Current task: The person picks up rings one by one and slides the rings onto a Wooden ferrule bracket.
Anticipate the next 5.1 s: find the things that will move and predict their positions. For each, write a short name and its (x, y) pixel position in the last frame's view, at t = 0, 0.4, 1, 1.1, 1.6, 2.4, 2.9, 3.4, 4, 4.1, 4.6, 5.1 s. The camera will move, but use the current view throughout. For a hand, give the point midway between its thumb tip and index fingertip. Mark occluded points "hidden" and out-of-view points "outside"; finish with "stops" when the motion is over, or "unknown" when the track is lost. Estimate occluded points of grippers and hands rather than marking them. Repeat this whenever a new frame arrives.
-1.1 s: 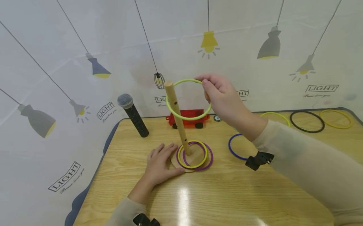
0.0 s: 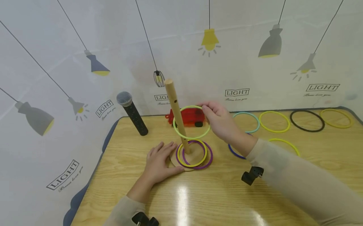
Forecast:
light green ring: (192, 122) (190, 134) (192, 147) (192, 148) (193, 153) stops
bright yellow ring: (282, 153) (282, 153) (282, 153) (282, 153) (282, 153) (282, 153) (282, 153) (284, 152) (292, 159) (292, 157) (290, 151) (292, 151)
right hand: (198, 108) (196, 118) (196, 130) (196, 131) (196, 138) (226, 151) (272, 144) (290, 147) (294, 146) (296, 145) (298, 139) (299, 138)

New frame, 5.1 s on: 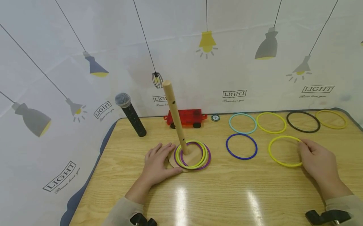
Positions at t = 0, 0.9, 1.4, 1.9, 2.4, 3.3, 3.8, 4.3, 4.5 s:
bright yellow ring: (288, 151) (293, 148) (296, 144) (292, 139) (273, 128) (233, 102) (204, 89) (192, 91) (188, 91)
right hand: (295, 138) (297, 134) (299, 133) (294, 129) (277, 117) (238, 89) (213, 75) (202, 75) (198, 76)

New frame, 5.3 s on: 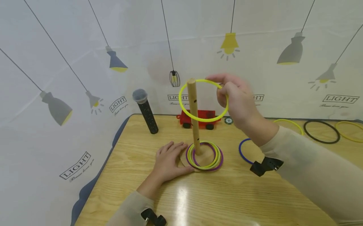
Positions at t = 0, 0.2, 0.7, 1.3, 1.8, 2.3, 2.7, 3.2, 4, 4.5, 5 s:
bright yellow ring: (204, 100) (205, 107) (205, 122) (207, 140) (204, 153) (204, 156) stops
dark blue ring: (255, 152) (255, 152) (255, 152) (255, 152) (255, 152) (255, 152) (255, 152) (263, 151) (265, 154) (273, 166) (273, 168)
right hand: (214, 86) (213, 93) (211, 110) (211, 127) (207, 137) (208, 139) (215, 142) (251, 145) (273, 151) (276, 155) (276, 157)

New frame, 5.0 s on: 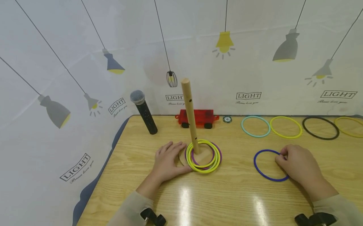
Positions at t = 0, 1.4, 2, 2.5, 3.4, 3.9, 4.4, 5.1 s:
dark blue ring: (272, 165) (267, 160) (268, 160) (269, 161) (263, 157) (263, 144) (262, 134) (254, 119)
right hand: (275, 155) (272, 149) (270, 145) (270, 148) (267, 144) (268, 133) (268, 121) (260, 106)

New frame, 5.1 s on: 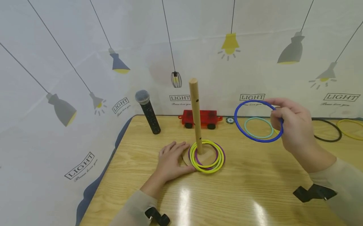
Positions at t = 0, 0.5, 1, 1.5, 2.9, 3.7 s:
dark blue ring: (259, 121) (241, 99) (216, 89) (210, 92) (206, 143) (207, 150)
right hand: (265, 108) (250, 85) (228, 76) (221, 81) (212, 130) (212, 136)

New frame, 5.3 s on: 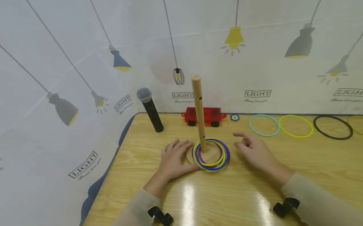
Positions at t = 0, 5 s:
golden yellow ring: (358, 126) (334, 141)
right hand: (233, 137) (345, 137)

